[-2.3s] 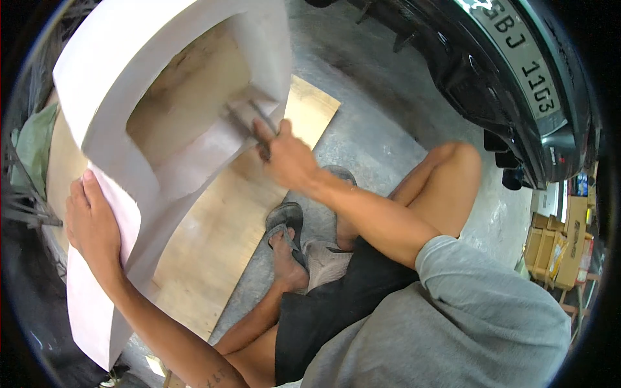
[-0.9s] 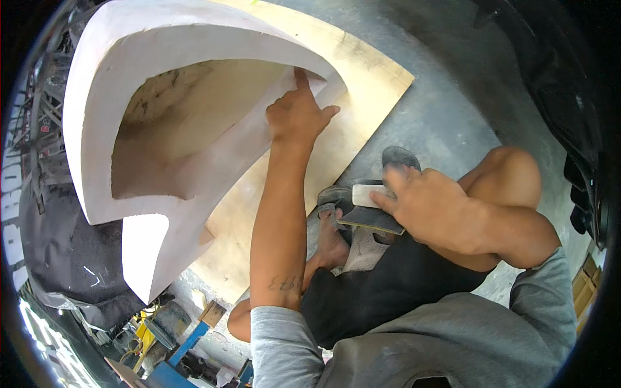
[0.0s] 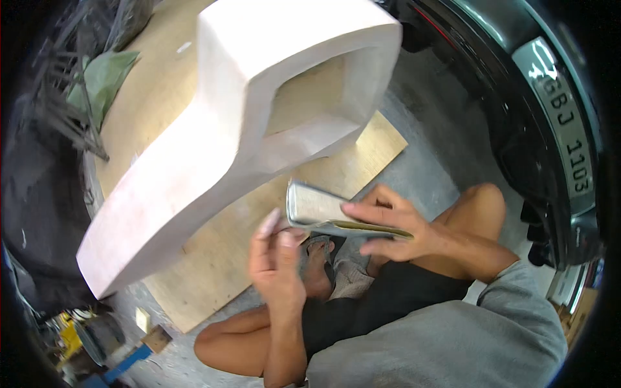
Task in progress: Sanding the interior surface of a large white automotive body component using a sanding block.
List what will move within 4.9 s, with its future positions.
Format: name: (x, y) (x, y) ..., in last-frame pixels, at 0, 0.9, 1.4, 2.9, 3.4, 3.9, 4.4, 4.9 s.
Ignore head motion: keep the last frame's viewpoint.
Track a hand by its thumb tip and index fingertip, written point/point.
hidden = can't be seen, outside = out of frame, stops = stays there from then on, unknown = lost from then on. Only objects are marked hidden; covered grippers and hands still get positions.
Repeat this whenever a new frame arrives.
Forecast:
sanding block wrapped in sandpaper: (330, 210) (322, 243) (306, 250) (344, 121) (345, 120) (353, 136) (346, 120) (351, 145)
large white automotive body component: (238, 145) (238, 145) (238, 145) (215, 137) (221, 141) (228, 144) (220, 144) (228, 150)
left hand: (285, 235)/(271, 211) (291, 265)/(265, 244) (249, 267)/(224, 248) (186, 96)/(185, 94) (195, 105)/(187, 95) (184, 101)/(181, 99) (191, 108)/(188, 97) (188, 105)/(183, 99)
right hand: (362, 252)/(346, 209) (355, 264)/(331, 278) (335, 272)/(326, 255) (355, 155)/(356, 132) (354, 153)/(353, 130) (358, 156)/(359, 136) (355, 152)/(354, 130) (358, 175)/(358, 149)

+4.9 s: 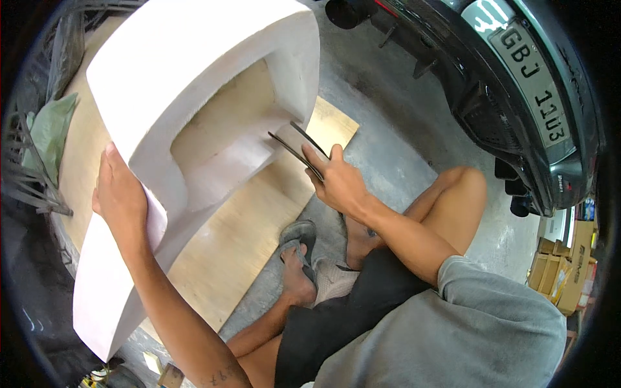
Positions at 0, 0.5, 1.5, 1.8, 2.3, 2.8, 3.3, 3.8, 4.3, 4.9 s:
sanding block wrapped in sandpaper: (297, 146) (274, 171) (281, 154) (296, 143) (293, 131) (333, 239) (331, 249) (306, 157) (294, 128) (286, 130)
large white automotive body component: (170, 189) (138, 208) (176, 178) (182, 179) (180, 176) (153, 174) (153, 174) (153, 174) (187, 185) (187, 188)
left hand: (119, 156)/(115, 148) (124, 194)/(117, 180) (116, 149)/(126, 150) (119, 146)/(129, 148) (118, 147)/(128, 152) (257, 238)/(253, 227) (294, 164)/(261, 130) (92, 260)/(96, 251) (110, 182)/(104, 192) (114, 192)/(103, 200)
right hand: (312, 176)/(306, 149) (298, 207)/(281, 173) (298, 183)/(287, 159) (309, 171)/(303, 146) (309, 159)/(302, 134) (353, 256)/(338, 236) (353, 262)/(341, 251) (324, 190)/(316, 164) (303, 155)/(301, 136) (299, 155)/(293, 134)

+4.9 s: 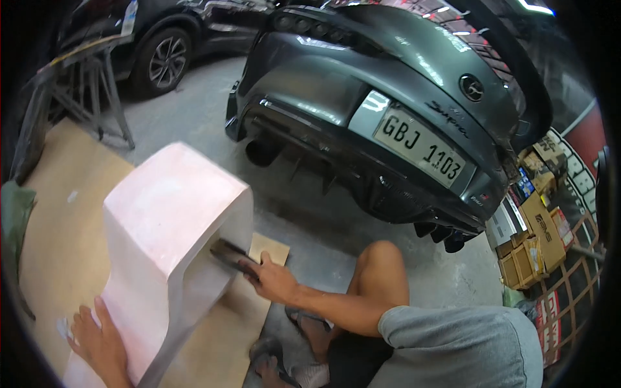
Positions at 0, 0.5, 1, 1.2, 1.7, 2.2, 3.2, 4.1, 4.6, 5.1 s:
sanding block wrapped in sandpaper: (234, 257) (245, 256) (239, 260) (236, 253) (224, 284) (222, 279) (293, 307) (321, 311) (319, 312) (304, 302)
large white automotive body component: (167, 306) (169, 299) (167, 299) (164, 297) (150, 297) (156, 304) (158, 290) stops
left hand: (96, 301)/(81, 307) (94, 287)/(69, 291) (86, 290)/(65, 296) (88, 289)/(67, 296) (85, 294)/(68, 301) (92, 294)/(79, 305) (248, 309)/(209, 294) (239, 312)/(205, 289) (251, 274)/(217, 250) (232, 330)/(192, 307)
right hand: (248, 276)/(240, 259) (261, 274)/(256, 260) (255, 278)/(248, 264) (250, 273)/(245, 258) (245, 298)/(235, 282) (240, 300)/(232, 285) (326, 311)/(301, 306) (348, 310)/(330, 310) (345, 312)/(325, 311) (326, 313)/(312, 303)

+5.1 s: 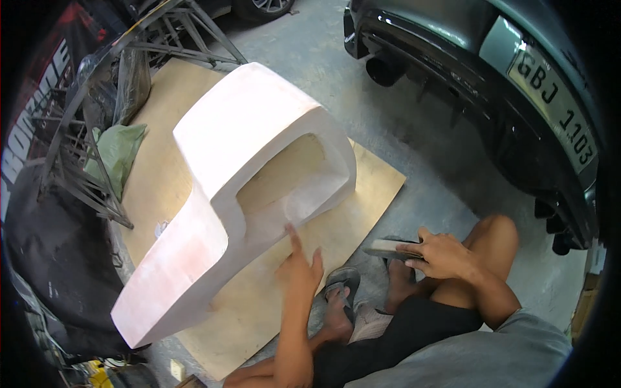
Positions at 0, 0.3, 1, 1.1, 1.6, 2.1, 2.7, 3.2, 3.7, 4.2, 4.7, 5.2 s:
sanding block wrapped in sandpaper: (394, 248) (354, 205) (336, 210) (328, 207) (314, 210) (328, 217) (314, 207) (343, 193) (348, 183) (348, 195) (327, 184) (326, 211)
large white automotive body component: (228, 213) (228, 213) (246, 222) (246, 225) (237, 225) (252, 224) (236, 224) (244, 219) (243, 223) (241, 225) (231, 221) (245, 215)
left hand: (316, 256)/(284, 227) (218, 303)/(213, 299) (191, 226)/(171, 221) (190, 227)/(169, 222) (179, 236)/(162, 230) (187, 231)/(168, 225) (180, 236)/(164, 234) (182, 235)/(164, 233) (185, 235)/(167, 231) (180, 236)/(163, 232) (160, 234)/(143, 231) (174, 230)/(153, 227)
right hand: (410, 268)/(402, 252) (372, 226)/(362, 207) (349, 238)/(337, 215) (352, 233)/(339, 209) (337, 241)/(319, 213) (342, 243)/(331, 220) (326, 231)/(318, 214) (353, 215)/(348, 195) (357, 206)/(350, 187) (358, 215)/(350, 196) (345, 214)/(338, 194) (338, 234)/(330, 216)

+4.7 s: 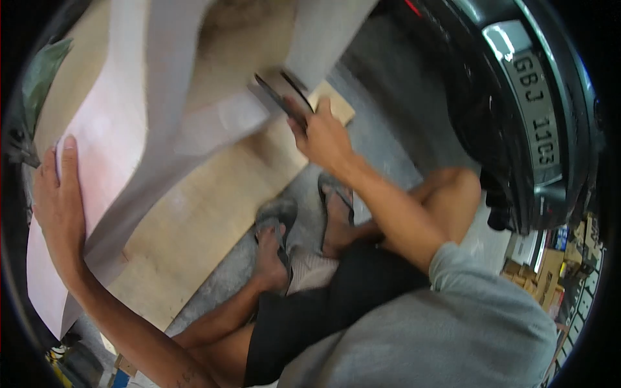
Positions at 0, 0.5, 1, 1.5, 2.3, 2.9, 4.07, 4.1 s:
sanding block wrapped in sandpaper: (284, 97) (279, 128) (276, 130) (276, 123) (267, 115) (292, 121) (348, 192) (350, 193)
large white automotive body component: (160, 121) (178, 118) (169, 124) (166, 125) (187, 122) (191, 120) (130, 106) (130, 106)
left hand: (66, 147)/(49, 148) (83, 141)/(61, 142) (78, 140)/(58, 141) (78, 136)/(58, 138) (86, 139)/(66, 138) (91, 142)/(70, 141) (215, 202)/(205, 198) (268, 201)/(258, 195)
right hand: (299, 136)/(294, 112) (288, 158)/(282, 135) (286, 165)/(279, 137) (291, 156)/(286, 122) (279, 145)/(271, 117) (294, 146)/(293, 122) (366, 213)/(350, 194) (367, 214)/(351, 196)

